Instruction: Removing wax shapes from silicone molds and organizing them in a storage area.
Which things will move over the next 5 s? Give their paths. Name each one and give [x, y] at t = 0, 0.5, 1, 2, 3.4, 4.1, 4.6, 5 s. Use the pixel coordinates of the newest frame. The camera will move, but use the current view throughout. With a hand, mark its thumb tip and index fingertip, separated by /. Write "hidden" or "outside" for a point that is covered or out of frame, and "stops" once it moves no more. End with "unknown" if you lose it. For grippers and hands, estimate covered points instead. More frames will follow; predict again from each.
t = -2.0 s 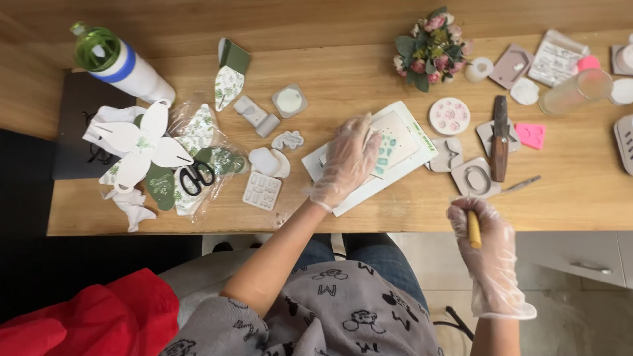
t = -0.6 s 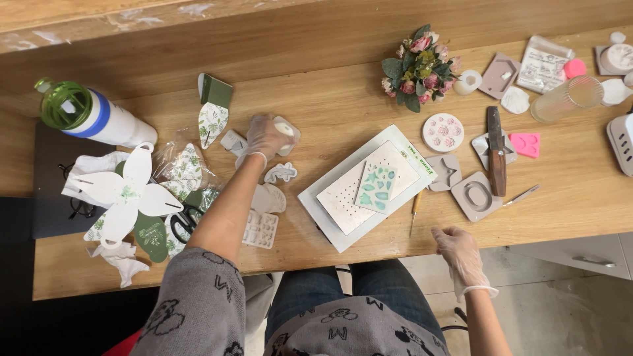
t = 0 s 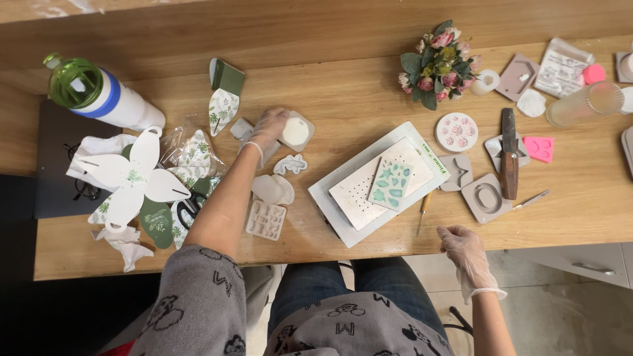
gray T-shaped handheld device: [245, 133] [245, 133] [245, 133] [253, 140] [368, 199] stops
white mold with teal wax shapes: [391, 183] [391, 183] [391, 183] [391, 183] [405, 179] stops
left hand: [286, 113]/[290, 117] [294, 112]/[299, 111] [291, 108]/[295, 106] [265, 145]/[267, 127] [377, 180]/[357, 175] [369, 186]/[339, 167] [302, 159]/[297, 157] [318, 159]/[280, 119]
right hand: [436, 230]/[440, 236] [437, 231]/[441, 237] [450, 228]/[449, 234] [428, 225]/[440, 233] [405, 202]/[422, 200] [444, 214]/[451, 213] [416, 217]/[424, 221] [423, 223]/[430, 228]

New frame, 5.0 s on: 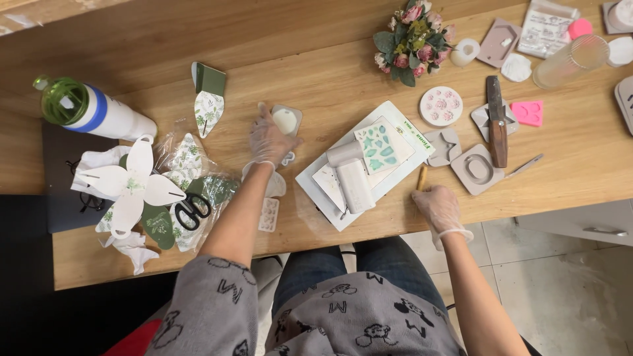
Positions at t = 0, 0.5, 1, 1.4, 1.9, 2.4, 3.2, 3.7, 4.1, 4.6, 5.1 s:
wooden-handled needle tool: [421, 181] [454, 184] [425, 145] [365, 108] [369, 163] [477, 165] [420, 171] [436, 175] [429, 168] stops
square silicone mold with white wax: [285, 121] [287, 116] [285, 122] [320, 115] [324, 147] [335, 161] [340, 165] [344, 170] [345, 166] [347, 169] [348, 169]
left hand: [301, 141]/[261, 106] [306, 125]/[273, 112] [281, 132]/[269, 114] [319, 161]/[293, 125] [244, 150]/[296, 97] [255, 136]/[328, 111] [273, 138]/[340, 121] [282, 142]/[346, 128] [286, 133]/[351, 126] [293, 135]/[359, 131] [300, 137]/[359, 137]
right hand: [411, 195]/[421, 200] [444, 196]/[445, 198] [405, 160]/[401, 155] [351, 112]/[346, 114] [345, 168]/[349, 174] [458, 164]/[426, 169] [384, 167]/[410, 159] [392, 164]/[437, 157] [381, 154]/[401, 162] [383, 158]/[405, 167] [382, 156]/[400, 163]

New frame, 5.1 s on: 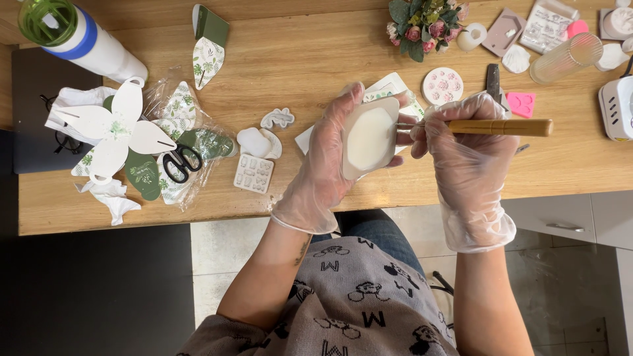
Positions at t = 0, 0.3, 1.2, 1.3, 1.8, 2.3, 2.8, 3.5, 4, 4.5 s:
wooden-handled needle tool: [479, 127] [479, 125] [483, 118] [482, 117] [468, 119] [457, 127] [441, 135] [418, 152] [407, 161] [402, 169]
square silicone mold with white wax: [370, 137] [372, 139] [376, 139] [375, 139] [375, 139] [375, 139] [373, 138] [368, 126] [360, 120] [351, 113]
left hand: [352, 87]/[403, 97] [361, 92]/[406, 97] [368, 94]/[407, 102] [368, 93]/[407, 101] [367, 94]/[402, 100] [367, 94]/[395, 99] [361, 92]/[401, 95] [342, 89]/[364, 82] [329, 80]/[382, 75] [314, 74]/[376, 65]
right hand: [428, 118]/[450, 125] [428, 117]/[451, 123] [427, 112]/[449, 114] [425, 112]/[449, 114] [413, 114]/[435, 113] [409, 123]/[428, 121] [396, 133]/[417, 129] [372, 143]/[389, 143] [364, 148]/[376, 150] [361, 157]/[372, 159]

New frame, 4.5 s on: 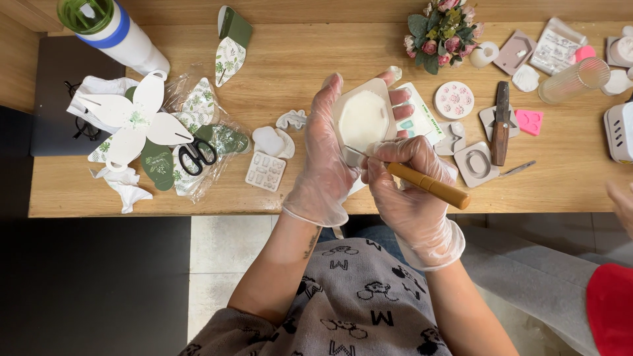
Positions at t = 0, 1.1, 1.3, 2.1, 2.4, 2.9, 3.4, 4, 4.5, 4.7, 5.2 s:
wooden-handled needle tool: [411, 176] [424, 178] [425, 177] [434, 172] [441, 167] [445, 161] [452, 147] [459, 130] [462, 124] [464, 121] [469, 111]
left hand: [330, 80]/[390, 75] [315, 77]/[379, 68] [314, 77]/[377, 69] [316, 76]/[381, 72] [317, 77]/[381, 72] [320, 78]/[383, 75] [323, 78]/[385, 76] [328, 78]/[388, 78] [330, 78]/[391, 81] [332, 79]/[393, 82] [336, 80]/[398, 90]
right hand: [372, 163]/[382, 165] [382, 167]/[394, 167] [382, 167]/[396, 167] [392, 163]/[407, 162] [399, 155]/[414, 156] [400, 150]/[418, 153] [408, 141]/[425, 140] [411, 128]/[431, 125] [412, 123]/[431, 119] [414, 121]/[433, 117] [415, 102]/[435, 105]

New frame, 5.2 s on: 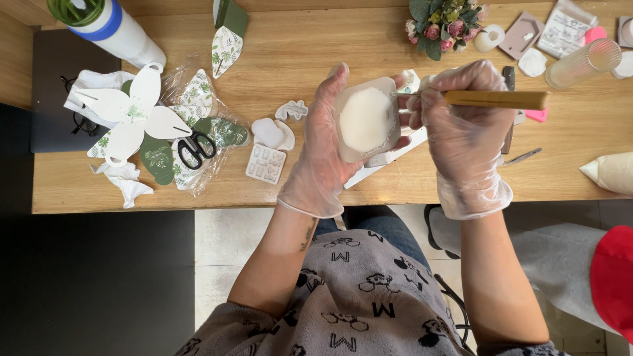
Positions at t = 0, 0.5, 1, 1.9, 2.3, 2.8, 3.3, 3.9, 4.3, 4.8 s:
wooden-handled needle tool: [478, 99] [491, 102] [475, 146] [493, 165] [411, 139] [109, 63] [91, 40] [106, 54] [119, 56] [131, 61]
square silicone mold with white wax: [367, 120] [154, 129] [97, 160] [136, 102] [87, 119] [80, 100] [81, 95] [63, 93] [60, 88] [65, 81]
left hand: [338, 68]/[403, 78] [87, 106]/[159, 76] [28, 155]/[87, 118] [150, 101]/[128, 82] [41, 104]/[78, 88] [27, 86]/[73, 70] [33, 73]/[82, 67] [15, 80]/[58, 66] [12, 80]/[51, 59] [24, 82]/[48, 53]
right hand: [421, 91]/[442, 93] [449, 93]/[463, 91] [445, 138]/[450, 126] [475, 159]/[479, 160] [384, 143]/[378, 146] [90, 81]/[127, 100] [74, 53]/[80, 59] [92, 66]/[93, 66] [104, 64]/[102, 65] [117, 68]/[115, 69]

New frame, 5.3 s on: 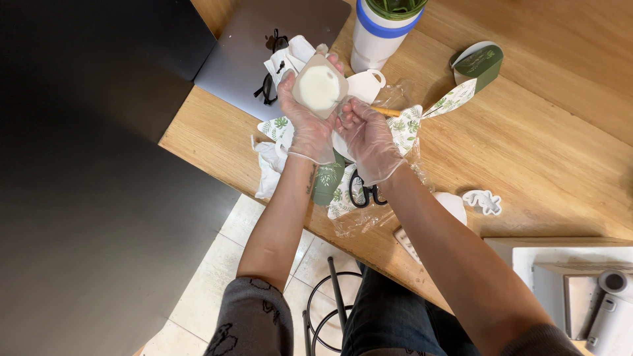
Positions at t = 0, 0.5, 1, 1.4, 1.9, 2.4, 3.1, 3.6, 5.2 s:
wooden-handled needle tool: [375, 109] [379, 105] [378, 106] [386, 95] [388, 98] [380, 87] [395, 81] [403, 75] [336, 100]
square silicone mold with white wax: [319, 87] [319, 87] [318, 87] [320, 89] [318, 85] [324, 102] [311, 107] [320, 108] [320, 96]
left hand: [288, 74]/[319, 50] [287, 75]/[317, 50] [285, 77]/[314, 51] [291, 75]/[319, 55] [292, 65]/[320, 48] [308, 80]/[319, 69] [279, 80]/[318, 71] [300, 79]/[323, 67] [299, 66]/[322, 57]
right hand: [356, 102]/[352, 99] [357, 97]/[354, 93] [358, 99]/[353, 96] [365, 86]/[360, 86] [363, 93]/[359, 93] [357, 95]/[355, 96] [369, 83]/[373, 80] [377, 79]/[367, 79] [332, 111]/[318, 84]

